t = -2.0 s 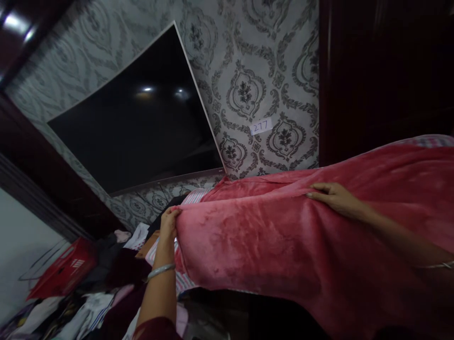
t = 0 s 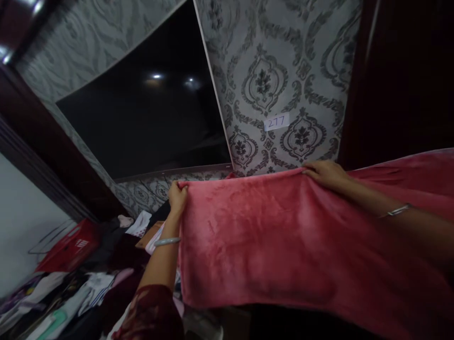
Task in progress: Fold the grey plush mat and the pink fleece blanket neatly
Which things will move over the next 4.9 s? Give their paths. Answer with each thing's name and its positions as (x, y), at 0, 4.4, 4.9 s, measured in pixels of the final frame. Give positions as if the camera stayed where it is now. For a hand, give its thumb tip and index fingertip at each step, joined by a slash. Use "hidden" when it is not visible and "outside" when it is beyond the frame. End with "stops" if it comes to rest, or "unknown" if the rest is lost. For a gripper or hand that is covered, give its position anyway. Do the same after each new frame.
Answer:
pink fleece blanket: (305, 241) (303, 214) (316, 210)
right hand: (303, 171)/(303, 174) outside outside

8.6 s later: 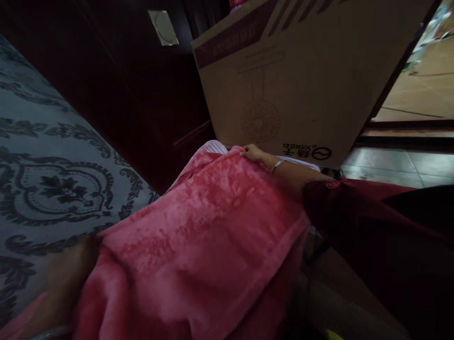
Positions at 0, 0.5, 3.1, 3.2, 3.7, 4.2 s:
pink fleece blanket: (192, 255) (192, 262) outside outside outside outside
right hand: (236, 156)/(238, 155) (266, 173)/(269, 172) (291, 175)/(298, 173) (286, 173)/(294, 167) (265, 337)/(234, 318) (264, 290)/(247, 290)

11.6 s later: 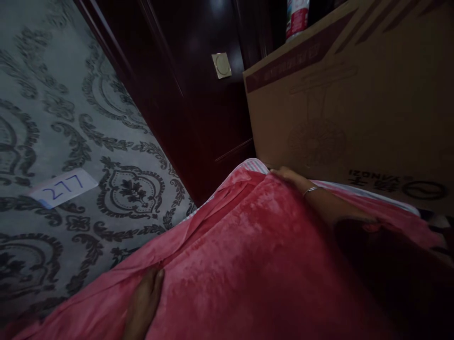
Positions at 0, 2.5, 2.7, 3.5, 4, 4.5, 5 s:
pink fleece blanket: (227, 274) (225, 293) (223, 290) (227, 311) (219, 314) (237, 280) (236, 278)
left hand: (162, 272)/(163, 274) (162, 262)/(161, 263) unknown
right hand: (270, 172)/(273, 176) (350, 183)/(345, 182) (349, 191)/(347, 188) (306, 213)/(299, 196) (292, 207)/(287, 194) (263, 194)/(261, 186) (277, 181)/(279, 179)

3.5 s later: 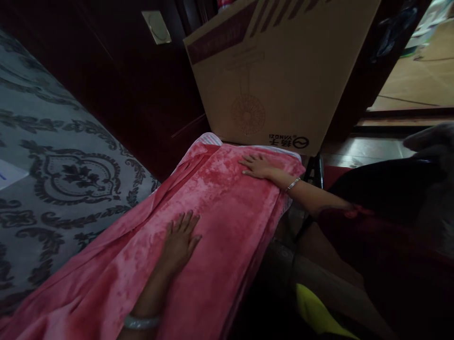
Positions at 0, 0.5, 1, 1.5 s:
pink fleece blanket: (192, 246) (187, 250) (200, 229) (199, 229)
left hand: (192, 233)/(193, 217) (176, 234)/(173, 220) (180, 211)/(175, 203) (180, 211)/(174, 204)
right hand: (243, 172)/(239, 162) (234, 170)/(232, 162) (216, 165)/(214, 159) (226, 153)/(228, 152)

